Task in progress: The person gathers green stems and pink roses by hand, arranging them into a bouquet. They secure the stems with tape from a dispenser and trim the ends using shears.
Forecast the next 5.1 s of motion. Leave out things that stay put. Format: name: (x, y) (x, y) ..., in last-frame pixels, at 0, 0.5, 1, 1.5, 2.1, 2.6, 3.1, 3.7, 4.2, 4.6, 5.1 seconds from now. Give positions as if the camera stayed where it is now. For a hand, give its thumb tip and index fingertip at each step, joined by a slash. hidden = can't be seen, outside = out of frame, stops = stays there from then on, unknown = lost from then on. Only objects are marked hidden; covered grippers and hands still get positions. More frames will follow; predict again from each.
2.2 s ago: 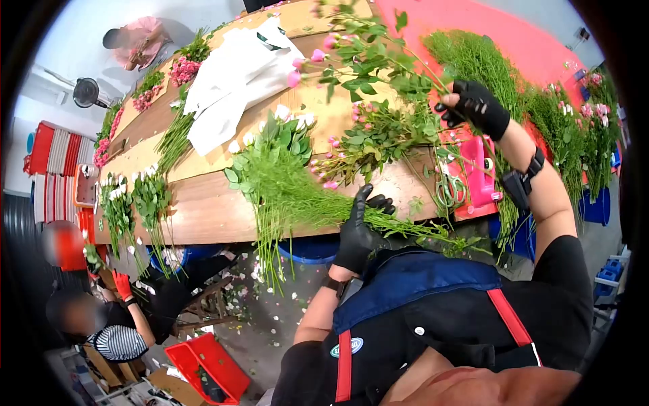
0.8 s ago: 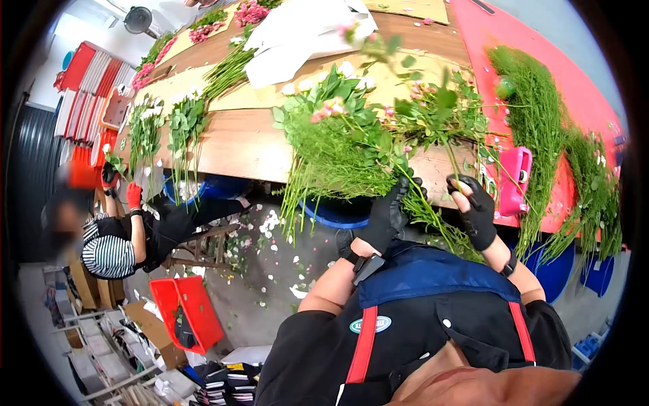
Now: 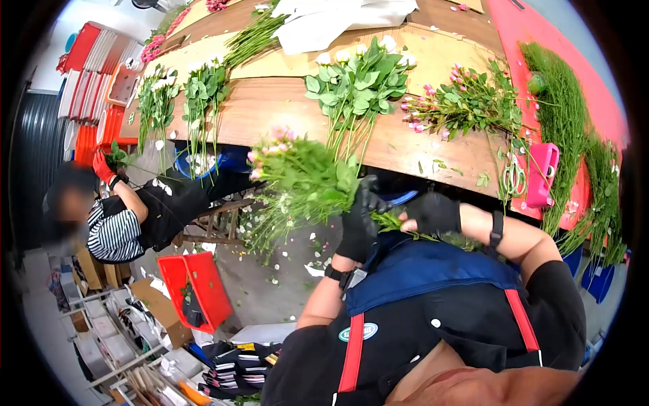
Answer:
bouquet of pale and pink roses with greenery: (314, 183) (260, 196) (251, 182) (305, 129) (306, 130) (298, 139) (297, 137) (278, 156) (278, 155) (320, 139) (396, 177)
long-stemmed pale roses: (360, 86) (360, 86) (389, 87) (347, 76) (332, 98) (310, 123) (310, 120) (278, 141) (283, 140) (321, 121) (420, 194)
left hand: (362, 185)/(375, 180) (300, 200)/(313, 194) (284, 187)/(297, 181) (344, 164)/(353, 162) (333, 168)/(345, 166) (336, 183)/(343, 174) (330, 177)/(342, 168) (321, 189)/(327, 177) (316, 170)/(329, 174) (362, 190)/(370, 182) (390, 217)/(407, 211)
right hand: (405, 220)/(409, 215) (326, 127)/(345, 129) (382, 144)/(383, 142) (381, 163)/(384, 160) (381, 188)/(380, 188) (372, 202)/(369, 197) (369, 198)/(368, 192) (343, 212)/(346, 203) (382, 142)/(388, 140) (380, 202)/(380, 198) (413, 230)/(419, 211)

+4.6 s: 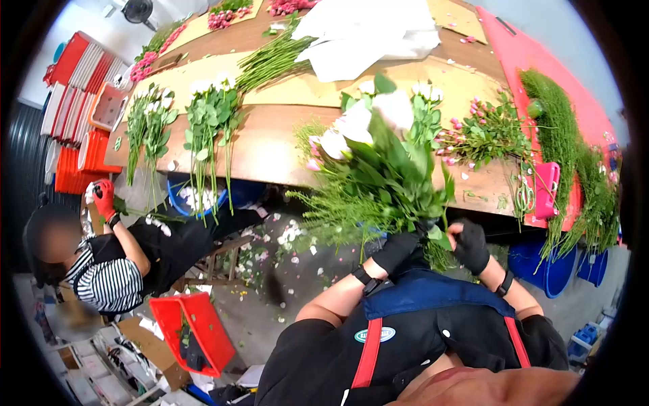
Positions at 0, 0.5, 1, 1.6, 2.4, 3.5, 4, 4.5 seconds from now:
bouquet of pale and pink roses with greenery: (380, 178) (444, 211) (475, 177) (500, 215) (529, 235) (531, 237) (529, 246) (540, 185)
long-stemmed pale roses: (377, 157) (469, 224) (489, 159) (511, 213) hidden hidden hidden (557, 179)
left hand: (429, 228)/(429, 218) (457, 250)/(465, 241) (518, 239)/(519, 220) (546, 247)/(547, 237) (570, 238)/(563, 234) (560, 237)/(552, 228) (567, 248)/(562, 241) (575, 237)/(581, 227)
right hand: (449, 237)/(451, 234) (469, 258)/(473, 240) (515, 254)/(522, 240) (556, 256)/(557, 244) (566, 235)/(564, 233) (574, 244)/(567, 245) (565, 245)/(562, 237) (572, 262)/(578, 251)

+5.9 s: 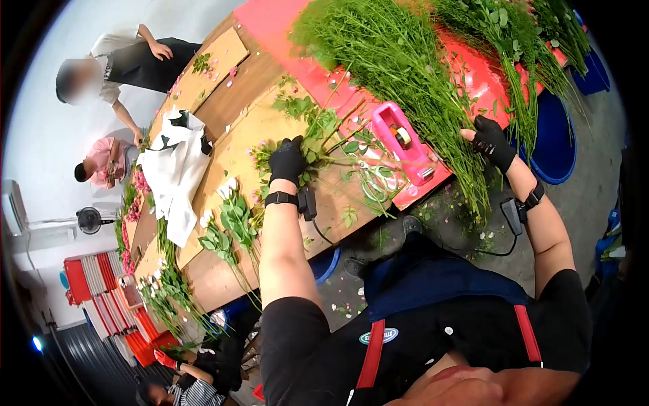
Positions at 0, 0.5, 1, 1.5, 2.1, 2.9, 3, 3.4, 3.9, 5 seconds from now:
bouquet of feathery greens and small pink roses: hidden (430, 46) (382, 104) (329, 160) (301, 207) (323, 198) (328, 196) (322, 197) (322, 184) (325, 178)
bunch of pink spray roses: (289, 157) (281, 177) (280, 188) stops
left hand: (299, 157)/(298, 137) (299, 199)/(309, 179) (439, 187)/(427, 166) (390, 222)/(392, 213) (339, 247)/(344, 240) (380, 253)/(387, 239) (369, 252)/(372, 237) (365, 224)/(366, 212) (370, 213)/(374, 203) (415, 223)/(418, 214)
right hand: (463, 133)/(465, 126) (499, 100)/(496, 110) (459, 201)/(456, 198) (411, 228)/(414, 219) (363, 252)/(364, 252) (376, 224)/(379, 229) (376, 229)/(375, 232) (397, 235)/(390, 239) (488, 232)/(479, 231) (429, 225)/(437, 226)

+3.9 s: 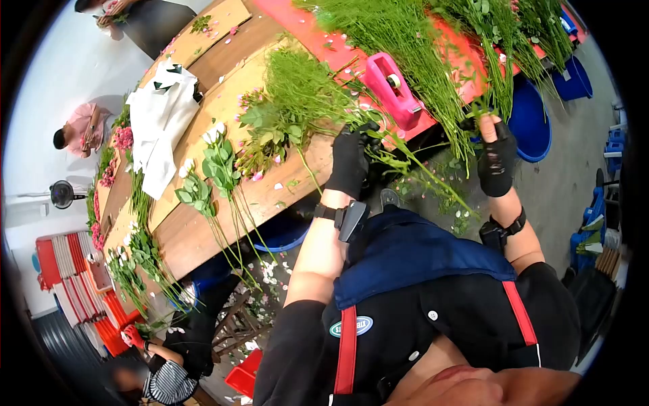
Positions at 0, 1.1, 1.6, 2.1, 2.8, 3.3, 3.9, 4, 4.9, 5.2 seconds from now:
bouquet of feathery greens and small pink roses: (324, 101) (332, 87) (320, 106) (332, 101) (213, 186) (224, 216) (210, 233) (214, 229) (202, 215) (200, 203)
left hand: (368, 131)/(371, 123) (414, 131)/(415, 127) (382, 130)/(388, 131) (374, 116)/(386, 111) (227, 183)/(236, 187) (241, 228)/(257, 228) (231, 234)/(242, 223) (238, 234)/(250, 226) (236, 219)/(244, 210) (242, 209)/(242, 199)
right hand: (482, 116)/(474, 121) (427, 132)/(433, 137) (453, 132)/(448, 128) (427, 179)/(425, 167) (441, 221)/(447, 214) (314, 255)/(324, 249) (293, 225)/(298, 226) (283, 240)/(289, 240) (291, 174)/(293, 163) (311, 140)/(317, 137)

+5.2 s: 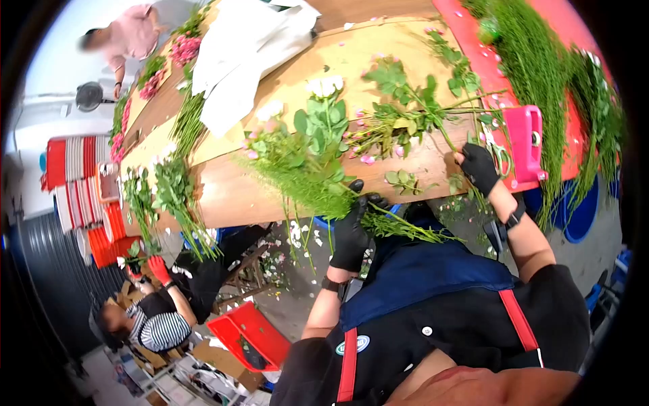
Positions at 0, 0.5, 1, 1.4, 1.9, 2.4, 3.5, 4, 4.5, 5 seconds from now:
bouquet of feathery greens and small pink roses: (309, 178) (314, 171) (309, 193) (304, 194) (332, 159) (321, 165) (291, 185) (269, 196) (275, 192) (279, 195)
bunch of pink spray roses: (398, 120) (398, 120) (398, 120) (377, 116) (386, 96) (333, 134) (301, 145) (274, 155) (276, 149) (284, 153)
left hand: (369, 209)/(370, 194) (385, 222)/(376, 197) (361, 217)/(362, 209) (352, 213)/(363, 205) (381, 185)/(391, 175) (381, 207)/(383, 194) (358, 221)/(360, 209) (343, 232)/(348, 216) (341, 227)/(344, 214) (329, 229)/(335, 214)
right hand: (455, 157)/(460, 155) (405, 221)/(404, 212) (449, 115)/(447, 107) (458, 101)/(456, 96) (431, 182)/(428, 178) (389, 208)/(395, 204) (344, 205)/(341, 206) (321, 209)/(302, 210) (273, 235)/(243, 225) (352, 233)/(342, 224)

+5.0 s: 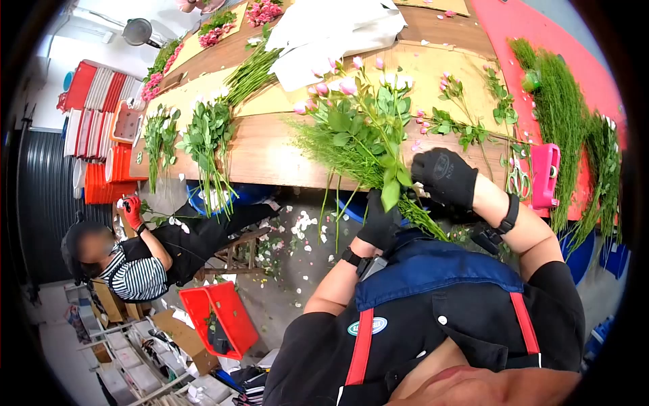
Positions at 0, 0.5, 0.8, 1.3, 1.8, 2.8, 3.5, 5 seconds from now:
bouquet of feathery greens and small pink roses: (360, 142) (366, 141) (380, 136) (368, 131) (377, 132) (368, 135) (354, 143) (373, 135)
bunch of pink spray roses: (370, 112) (374, 111) (381, 107) (374, 98) (375, 105) (368, 104) (359, 109) (372, 101)
left hand: (399, 184)/(405, 173) (410, 189)/(416, 182) (416, 188)/(423, 182) (416, 191)/(424, 181) (412, 185)/(418, 176) (412, 179)/(415, 173) (407, 186)/(408, 177) (414, 187)/(417, 175)
right hand: (423, 188)/(418, 176) (438, 208)/(434, 193) (432, 149)/(421, 132) (415, 145)/(395, 116) (418, 93)/(417, 85) (445, 91)/(447, 81) (385, 110)/(401, 102) (409, 75)/(402, 72)

